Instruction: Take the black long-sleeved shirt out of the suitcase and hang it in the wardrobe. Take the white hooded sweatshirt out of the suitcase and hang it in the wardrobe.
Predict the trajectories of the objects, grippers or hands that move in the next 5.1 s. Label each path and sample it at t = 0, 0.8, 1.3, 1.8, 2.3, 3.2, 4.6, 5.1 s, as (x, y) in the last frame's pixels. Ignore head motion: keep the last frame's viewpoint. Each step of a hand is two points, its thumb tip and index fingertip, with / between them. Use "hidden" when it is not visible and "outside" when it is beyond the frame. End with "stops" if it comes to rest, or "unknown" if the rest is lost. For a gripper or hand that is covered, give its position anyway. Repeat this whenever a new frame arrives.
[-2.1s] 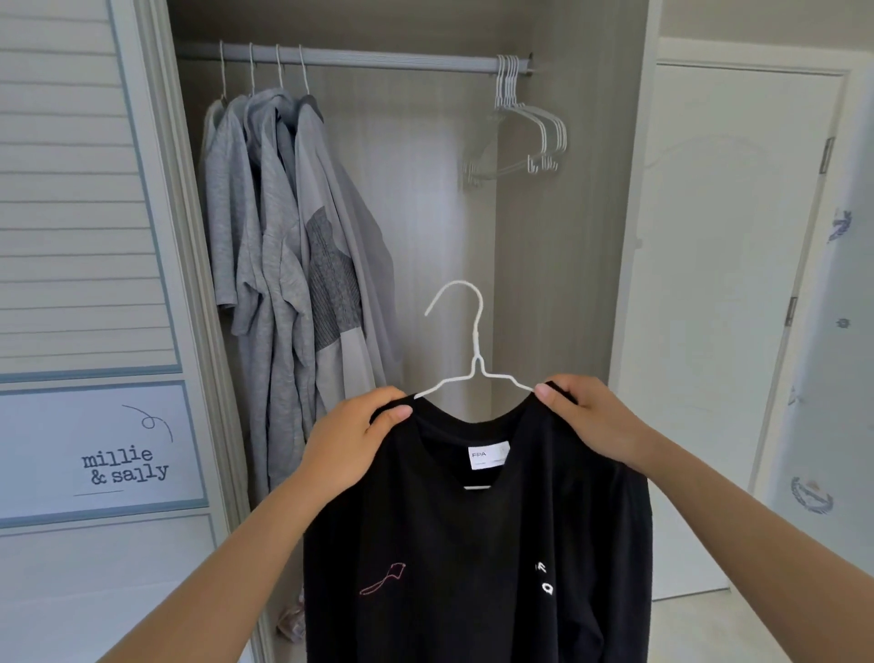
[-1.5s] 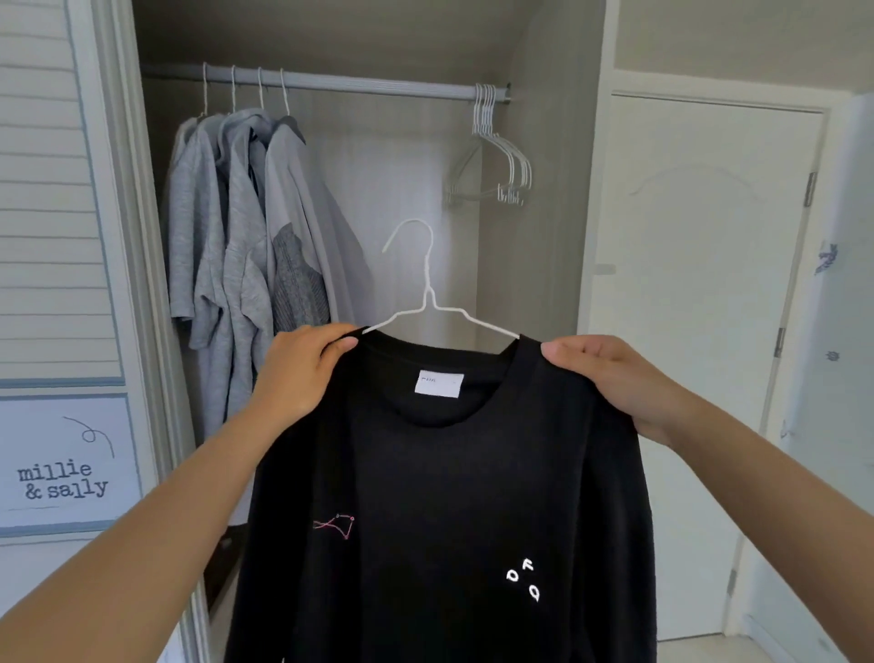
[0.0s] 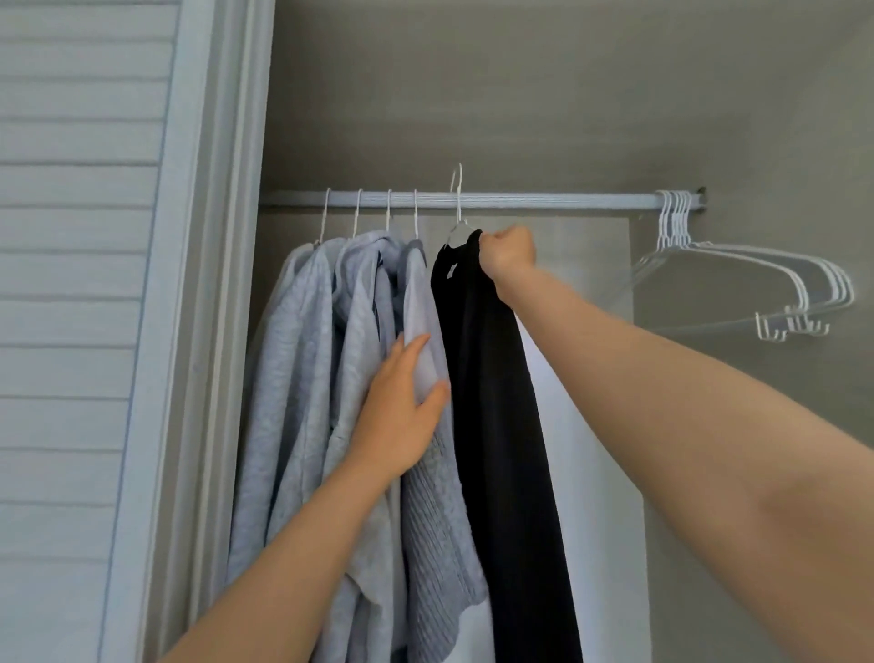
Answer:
black long-sleeved shirt: (503, 458) (503, 548) stops
white wire hanger: (459, 226) (461, 248) stops
left hand: (444, 376)/(425, 326) (478, 436)/(460, 383) outside unknown
right hand: (488, 242)/(496, 248) (510, 374)/(512, 363) outside unknown

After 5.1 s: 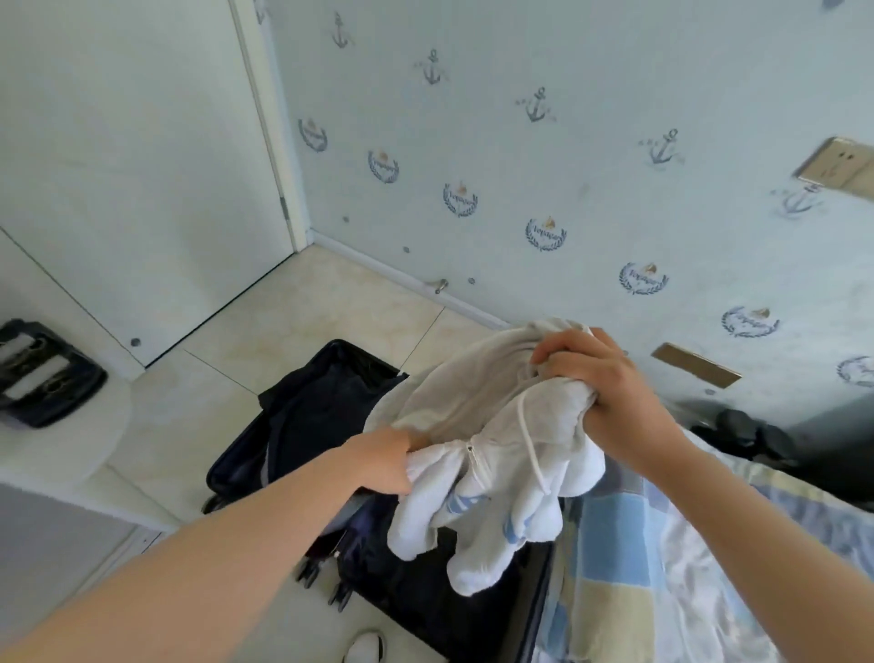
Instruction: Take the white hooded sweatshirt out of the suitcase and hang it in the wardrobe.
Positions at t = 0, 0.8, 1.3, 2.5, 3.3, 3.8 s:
white hooded sweatshirt: (492, 451) outside hidden hidden hidden hidden
right hand: (580, 393)/(539, 388) outside unknown

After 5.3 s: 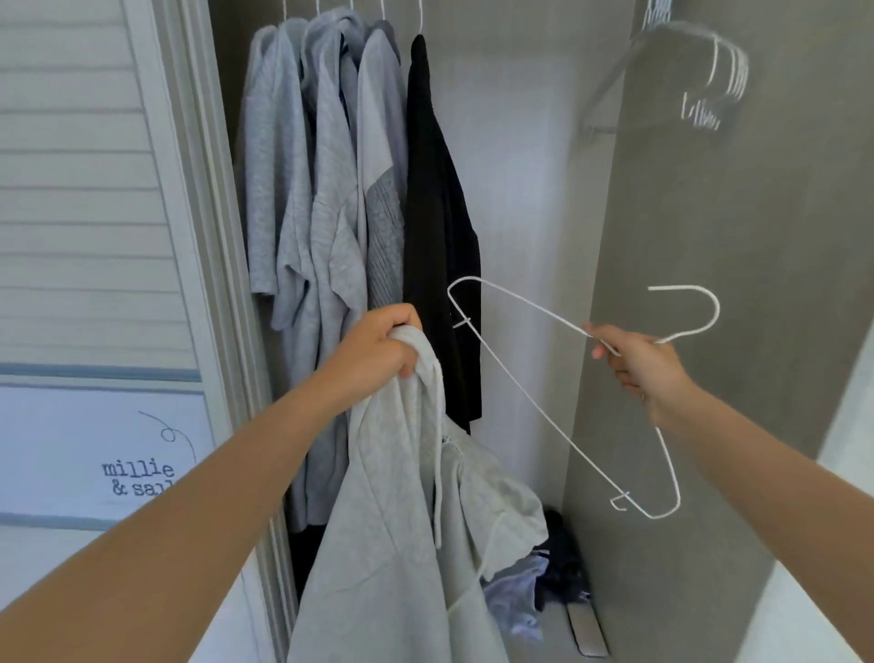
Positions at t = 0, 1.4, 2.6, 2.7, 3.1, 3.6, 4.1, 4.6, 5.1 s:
white hooded sweatshirt: (410, 526) (401, 653) (394, 626) (387, 628) (385, 633) (467, 643) outside outside outside
white wire hanger: (631, 355) (586, 530) (549, 429) (537, 417) (459, 388) (461, 456) (563, 435) (597, 403) (580, 414)
left hand: (407, 367)/(409, 352) (431, 515)/(432, 450) (440, 429)/(422, 428) (426, 427)/(411, 429) (348, 423)/(342, 438) (343, 478)/(357, 450) (431, 458)/(443, 453) (405, 452)/(419, 434) (550, 428)/(563, 441)
right hand: (586, 326)/(598, 353) (528, 497)/(544, 522) outside/(496, 601) outside/(491, 630) outside/(538, 604) (663, 530)/(654, 494) (634, 509)/(647, 495) (716, 458)/(719, 441) (691, 475)/(688, 454)

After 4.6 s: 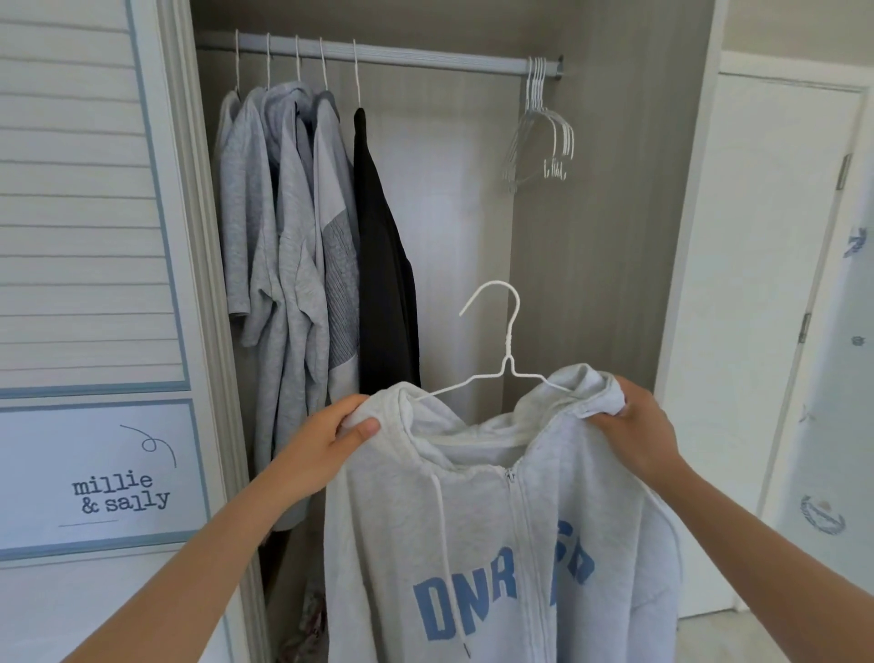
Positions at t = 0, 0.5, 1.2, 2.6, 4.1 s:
white hooded sweatshirt: (498, 547) (488, 551) (509, 553) (488, 321) (404, 276)
white wire hanger: (508, 369) (497, 376) (506, 379) (467, 143) (377, 98)
left hand: (378, 420)/(386, 408) (480, 386)/(489, 395) (478, 383)/(491, 401) (394, 227)/(388, 190) (375, 189)/(359, 146)
right hand: (583, 399)/(583, 388) (570, 413)/(566, 398) (532, 392)/(525, 413) (479, 154)/(469, 159) (411, 143)/(407, 146)

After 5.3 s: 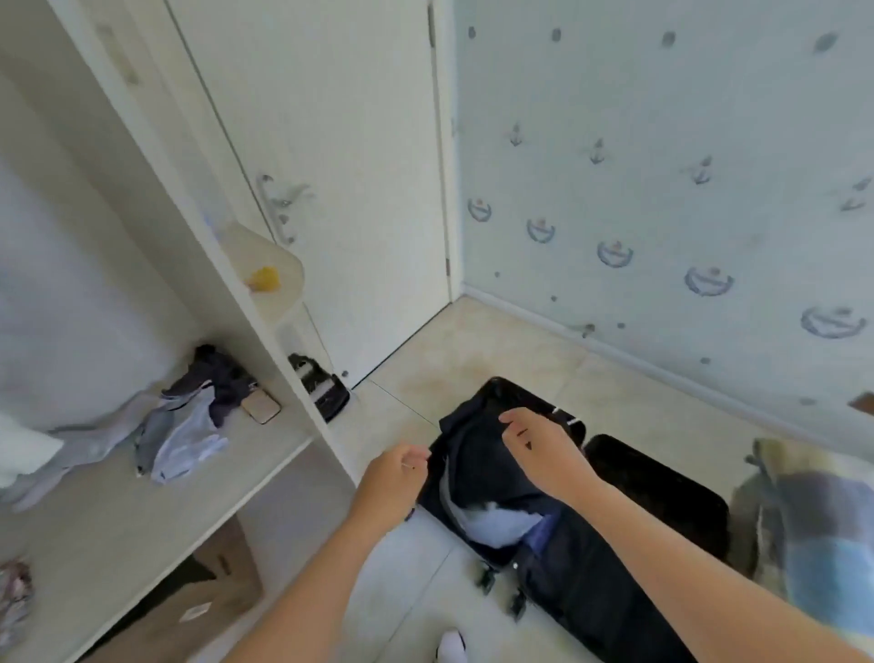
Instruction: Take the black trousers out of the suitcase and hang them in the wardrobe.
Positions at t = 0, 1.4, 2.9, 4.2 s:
black trousers with white drawstring: (485, 462) (485, 462) (485, 409) outside
left hand: (421, 461)/(432, 453) (482, 518)/(487, 506) (457, 413)/(460, 444) outside
right hand: (506, 433)/(498, 419) (525, 481)/(526, 488) (500, 373)/(475, 380) (189, 518)/(188, 489)

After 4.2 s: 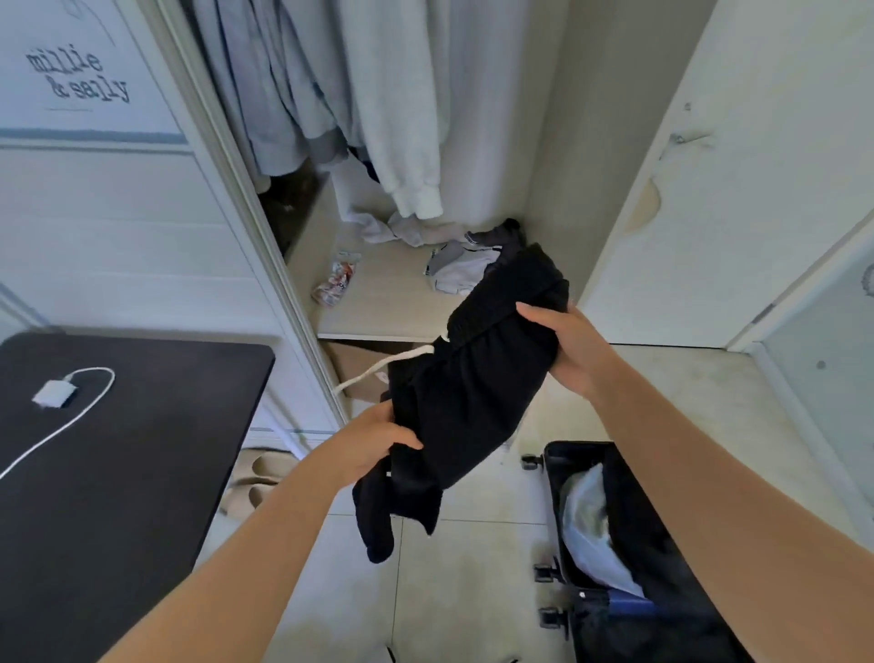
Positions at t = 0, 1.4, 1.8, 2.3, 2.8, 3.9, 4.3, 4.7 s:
black trousers with white drawstring: (464, 390) (553, 338) (546, 339) (535, 292) (517, 270) (504, 247) (494, 231) (504, 301)
left hand: (421, 451)/(437, 417) (425, 318)/(429, 297) (439, 176)/(454, 152) (605, 158)/(567, 107) (541, 160)/(554, 161) (481, 110)/(457, 55) (419, 312)/(412, 250) (419, 274)/(428, 277)
right hand: (515, 305)/(513, 289) (713, 166)/(680, 166) (718, 148)/(668, 160) (597, 149)/(590, 125) (570, 146)/(570, 94) (601, 95)/(602, 91) (582, 3)/(572, 15) (601, 114)/(593, 159)

